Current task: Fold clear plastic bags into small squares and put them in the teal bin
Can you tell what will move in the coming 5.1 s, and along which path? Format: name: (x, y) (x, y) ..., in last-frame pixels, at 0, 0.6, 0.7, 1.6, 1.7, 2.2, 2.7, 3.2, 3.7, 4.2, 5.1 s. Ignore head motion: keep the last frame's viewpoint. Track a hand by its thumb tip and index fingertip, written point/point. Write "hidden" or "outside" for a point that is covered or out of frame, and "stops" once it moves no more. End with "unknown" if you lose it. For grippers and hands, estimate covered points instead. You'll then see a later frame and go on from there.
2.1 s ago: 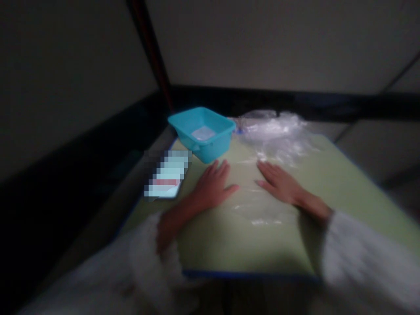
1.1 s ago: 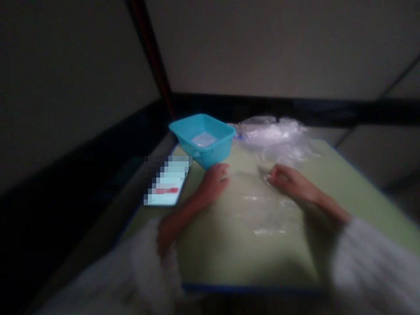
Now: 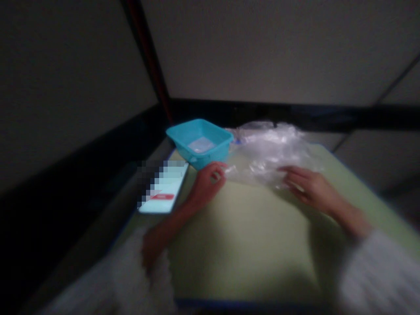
clear plastic bag: (256, 177) (262, 197) (262, 198) (257, 215) (256, 216) (256, 219) (258, 221) (256, 226) (258, 223) (257, 221) (254, 220)
left hand: (223, 177)/(221, 180) (228, 193)/(233, 187) (228, 194)/(235, 189) (240, 206)/(246, 194) (241, 218)/(248, 194) (241, 231)/(245, 209) (241, 207)/(242, 192) (243, 209)/(246, 189) (253, 203)/(252, 184) (256, 203)/(254, 184) (232, 196)/(232, 180)
right hand: (288, 185)/(281, 186) (286, 194)/(283, 180) (288, 187)/(287, 178) (263, 204)/(255, 204) (261, 210)/(251, 208) (265, 214)/(259, 213) (267, 197)/(260, 190) (264, 202)/(258, 183) (263, 189)/(258, 175) (258, 195)/(255, 177) (270, 194)/(265, 177)

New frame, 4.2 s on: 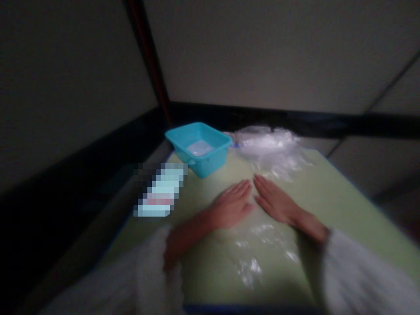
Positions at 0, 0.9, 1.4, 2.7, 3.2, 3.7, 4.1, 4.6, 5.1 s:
clear plastic bag: (255, 224) (252, 223) (253, 223) (250, 223) (251, 221) stops
left hand: (254, 206)/(252, 188) (230, 199)/(230, 183) (238, 200)/(237, 180) (232, 202)/(235, 186) (253, 215)/(254, 193) (257, 222)/(253, 194) (237, 214)/(236, 187) (238, 214)/(236, 188) (235, 209)/(233, 186)
right hand: (256, 199)/(252, 180) (268, 197)/(263, 180) (266, 196)/(261, 175) (260, 201)/(257, 182) (253, 228)/(251, 196) (253, 234)/(252, 196) (254, 235)/(254, 196) (261, 235)/(258, 194) (254, 277)/(244, 210)

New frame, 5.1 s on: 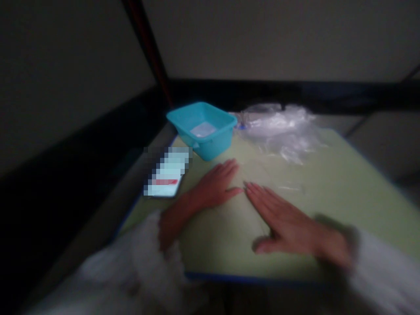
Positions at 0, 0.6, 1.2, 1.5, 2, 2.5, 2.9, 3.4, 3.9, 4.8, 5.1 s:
left hand: (240, 191)/(238, 169) (262, 227)/(260, 194) (233, 193)/(232, 168) (234, 198)/(233, 170) (254, 200)/(252, 175) (244, 193)/(244, 173) (235, 189)/(236, 169) (230, 183)/(226, 163) (238, 187)/(239, 174) (236, 187)/(239, 177) (237, 186)/(239, 178)
right hand: (257, 253)/(249, 192) (258, 258)/(253, 188) (258, 258)/(248, 192) (262, 271)/(246, 202) (262, 181)/(259, 162) (262, 183)/(262, 162) (262, 183)/(263, 161) (271, 172)/(267, 159) (270, 173)/(268, 162) (272, 175)/(269, 162) (275, 179)/(267, 174)

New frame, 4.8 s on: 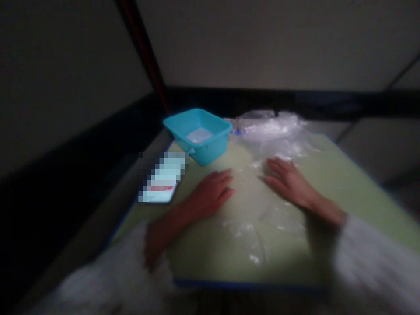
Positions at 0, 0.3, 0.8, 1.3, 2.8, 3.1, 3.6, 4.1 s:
left hand: (232, 191)/(235, 182) (232, 191)/(234, 182) (233, 192)/(235, 183) (232, 191)/(235, 184) (233, 195)/(235, 177) (233, 195)/(235, 177) (233, 193)/(233, 176) (235, 200)/(236, 177)
right hand: (267, 180)/(264, 166) (269, 183)/(262, 178) (258, 182)/(259, 157) (273, 171)/(268, 165) (253, 201)/(246, 177) (268, 180)/(262, 160) (284, 164)/(280, 159) (258, 200)/(251, 175)

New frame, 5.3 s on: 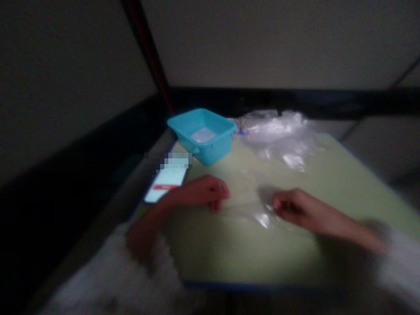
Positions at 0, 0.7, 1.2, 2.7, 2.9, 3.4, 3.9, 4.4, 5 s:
clear plastic bag: (253, 199) (253, 201) (251, 200) (249, 200) (247, 201) (246, 203) (244, 210) (244, 215) (244, 218)
left hand: (231, 198)/(228, 201) (223, 214)/(228, 199) (210, 214)/(213, 201) (232, 191)/(231, 174) (236, 197)/(238, 176) (238, 194)/(240, 178) (236, 190)/(238, 179) (239, 194)/(243, 182) (242, 217)/(247, 219)
right hand: (277, 213)/(280, 219) (261, 256)/(241, 209) unknown

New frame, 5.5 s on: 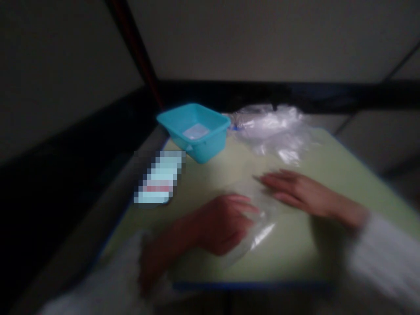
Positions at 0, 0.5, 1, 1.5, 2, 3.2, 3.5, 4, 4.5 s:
clear plastic bag: (245, 220) (254, 235) (248, 232) (246, 224) (245, 221) (248, 224) (248, 225) (246, 222) (243, 221)
left hand: (247, 234)/(253, 234) (257, 242)/(269, 234) (225, 182)/(231, 179) (220, 175)/(224, 168) (221, 178)/(225, 168) (247, 210)/(267, 199) (247, 209)/(267, 199) (244, 198)/(260, 185) (244, 201)/(260, 190)
right hand: (275, 198)/(259, 181) (268, 205)/(249, 183) (284, 190)/(270, 183) (263, 195)/(251, 184) (264, 280)/(236, 248) (273, 213)/(256, 219) (295, 256)/(272, 261) (278, 265)/(251, 256) (257, 303)/(223, 240)

